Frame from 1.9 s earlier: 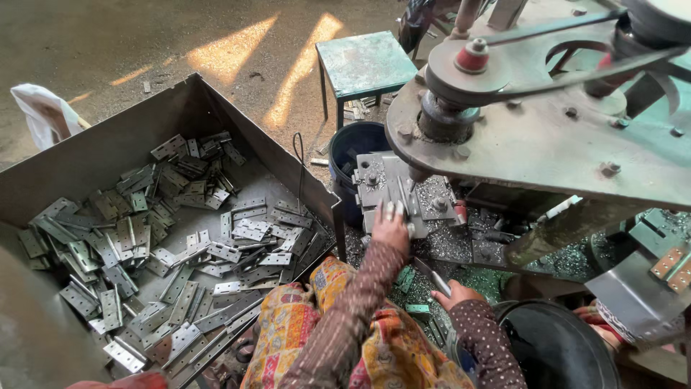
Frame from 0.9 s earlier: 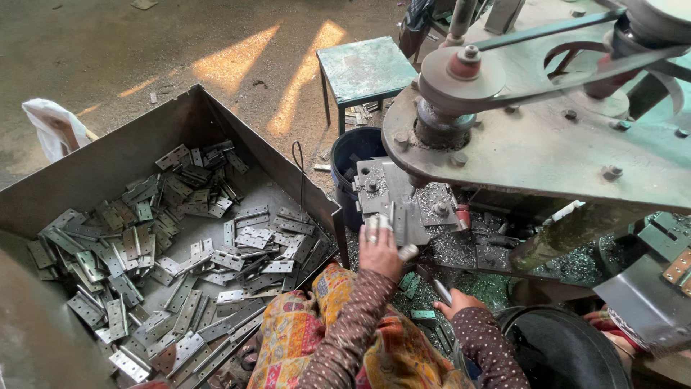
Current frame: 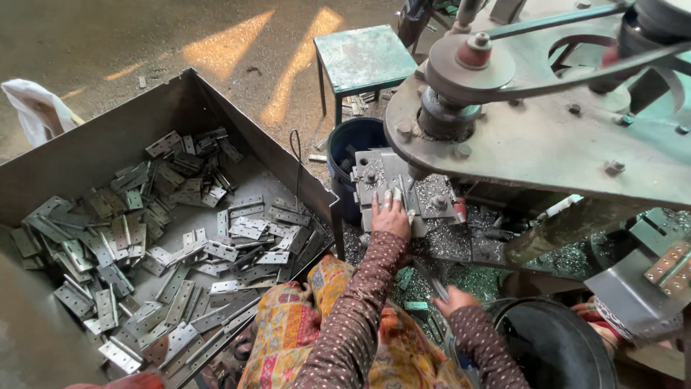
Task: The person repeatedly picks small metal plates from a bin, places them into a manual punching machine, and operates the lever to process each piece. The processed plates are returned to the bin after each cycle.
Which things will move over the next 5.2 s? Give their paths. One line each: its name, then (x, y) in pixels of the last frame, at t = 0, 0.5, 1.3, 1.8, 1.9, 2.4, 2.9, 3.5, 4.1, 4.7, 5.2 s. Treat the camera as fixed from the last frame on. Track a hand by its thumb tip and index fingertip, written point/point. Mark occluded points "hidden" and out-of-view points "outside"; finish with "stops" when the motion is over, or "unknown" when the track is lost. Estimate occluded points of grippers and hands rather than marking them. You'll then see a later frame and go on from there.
metal machine lever handle: (437, 287) (438, 289) (446, 289) (449, 274) (450, 273) (446, 278) (439, 287) (436, 297) stops
steel hinge plate: (396, 191) (392, 178) (396, 170) (396, 170) (396, 170) (396, 170) (396, 170) (396, 170) (396, 170) hidden hidden
steel hinge plate: hidden hidden hidden (236, 291) (238, 286) (270, 258) (399, 217) (403, 198) (399, 191) (400, 180) (398, 173)
left hand: (403, 218)/(399, 211) (399, 211)/(395, 213) (415, 229)/(410, 216) (236, 297)/(238, 283) (236, 299)/(238, 286) (259, 274)/(263, 250) (412, 240)/(390, 218) (406, 229)/(401, 218) (404, 219)/(400, 214) (404, 216)/(400, 216) (399, 209)/(396, 211)
right hand: (433, 305)/(447, 306) (434, 304)/(445, 305) (433, 301)/(451, 295) (445, 293)/(462, 297) (444, 290)/(461, 295) (439, 291)/(455, 288) (434, 300)/(450, 299) (431, 307)/(444, 305) (431, 307)/(444, 308) stops

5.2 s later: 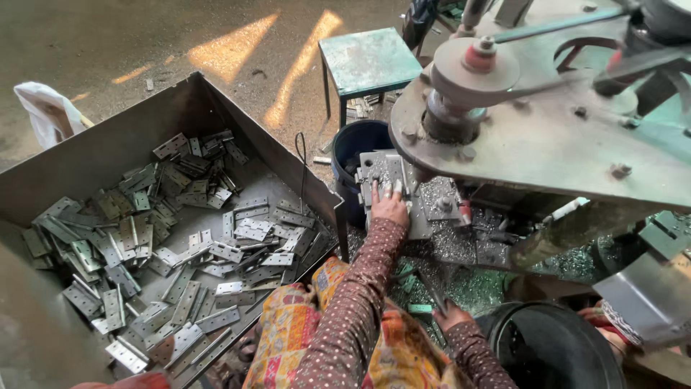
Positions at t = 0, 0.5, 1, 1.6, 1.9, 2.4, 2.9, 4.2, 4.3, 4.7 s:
metal machine lever handle: (437, 298) (440, 281) (440, 287) (439, 287) (434, 298) (435, 303) (435, 304) (443, 292) (446, 283) (447, 276)
steel hinge plate: (399, 175) (421, 234) (386, 209) (402, 205) (400, 200) (404, 201) (401, 190) (402, 172) stops
left hand: (400, 211)/(397, 213) (419, 252)/(418, 238) (408, 231)/(403, 208) (409, 231)/(402, 220) (406, 230)/(403, 224) (407, 230)/(403, 222) (408, 219)/(404, 218) (393, 239)/(391, 228) (346, 249)/(344, 235) (212, 305)/(214, 293)
right hand: (430, 315)/(440, 315) (435, 299)/(452, 297) (436, 302)/(450, 301) (435, 303)/(450, 303) (431, 315)/(441, 317) (430, 314)/(440, 318) (431, 312)/(444, 309) (430, 301)/(443, 296) (436, 297)/(454, 300) (436, 291)/(455, 294)

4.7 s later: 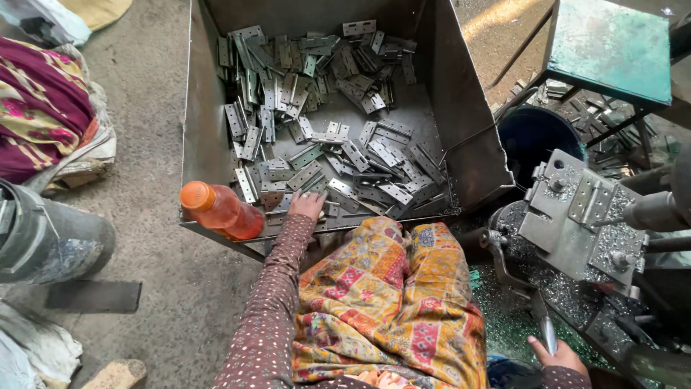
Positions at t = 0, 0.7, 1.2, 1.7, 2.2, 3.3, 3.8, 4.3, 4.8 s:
metal machine lever handle: (545, 326) (548, 333) (544, 325) (541, 332) (528, 335) (528, 334) (528, 336) (523, 338) (536, 333)
steel hinge plate: hidden hidden hidden (334, 206) (553, 245) (573, 228) (576, 218) (582, 208) (580, 229)
left hand: (318, 202)/(323, 194) (325, 235)/(326, 217) (320, 235)/(323, 217) (325, 216)/(320, 198) (541, 244)/(535, 218) (566, 270)/(550, 258) (557, 250)/(547, 247) (559, 245)/(551, 241) (558, 271)/(555, 267)
right hand: (525, 332)/(539, 347) (527, 337)/(543, 354) (526, 338)/(542, 354) (525, 338)/(541, 350) (514, 342)/(530, 353) (510, 347)/(523, 358) (513, 347)/(526, 357) (508, 348)/(520, 364) (522, 343)/(535, 356)

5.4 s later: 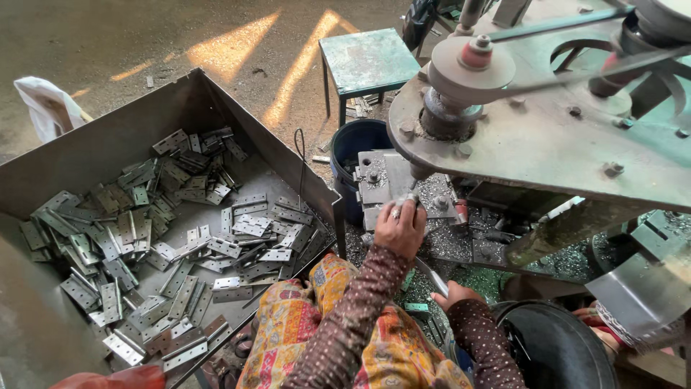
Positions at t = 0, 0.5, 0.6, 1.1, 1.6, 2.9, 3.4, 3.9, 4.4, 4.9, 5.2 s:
metal machine lever handle: (437, 281) (438, 280) (440, 280) (436, 295) (433, 298) (435, 292) (437, 296) (440, 300) (455, 267) (456, 269) (454, 273)
steel hinge plate: (408, 202) (390, 217) (397, 211) (399, 201) (399, 200) (400, 189) (403, 178) (403, 176) stops
left hand: (423, 209)/(417, 207) (410, 242)/(382, 218) (422, 247)/(400, 221) (406, 227)/(402, 219) (408, 226)/(402, 222) (406, 219)/(403, 217) (406, 218)/(402, 217) (414, 212)/(407, 213) (268, 281)/(252, 260) (192, 299)/(184, 283) (188, 301)/(175, 290)
right hand: (433, 295)/(449, 295) (434, 295)/(451, 296) (433, 296)/(451, 295) (431, 309)/(442, 311) (430, 308)/(443, 305) (431, 302)/(441, 303) (429, 309)/(442, 307) (432, 306)/(446, 304) (443, 282)/(464, 280) (445, 285)/(465, 282) (441, 287)/(459, 286)

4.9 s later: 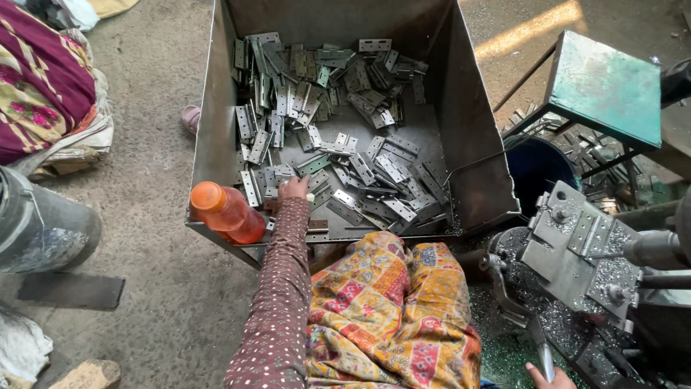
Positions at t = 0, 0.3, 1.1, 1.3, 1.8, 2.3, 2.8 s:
metal machine lever handle: (543, 352) (544, 356) (531, 356) (531, 354) (507, 366) stops
rusty hinge plate: hidden (310, 190) (566, 280) (570, 270) (570, 265) (572, 253) (574, 240)
left hand: (306, 195)/(308, 178) (302, 194)/(297, 178) (552, 324)/(546, 293) (559, 303)/(547, 286) (554, 293)/(553, 281) (556, 282)/(548, 273) (552, 275)/(545, 270)
right hand: (521, 357)/(541, 369) (520, 357)/(536, 370) (514, 363)/(531, 377) (517, 361)/(533, 376) (499, 369)/(506, 380) (498, 370)/(509, 378) (493, 366)/(506, 374)

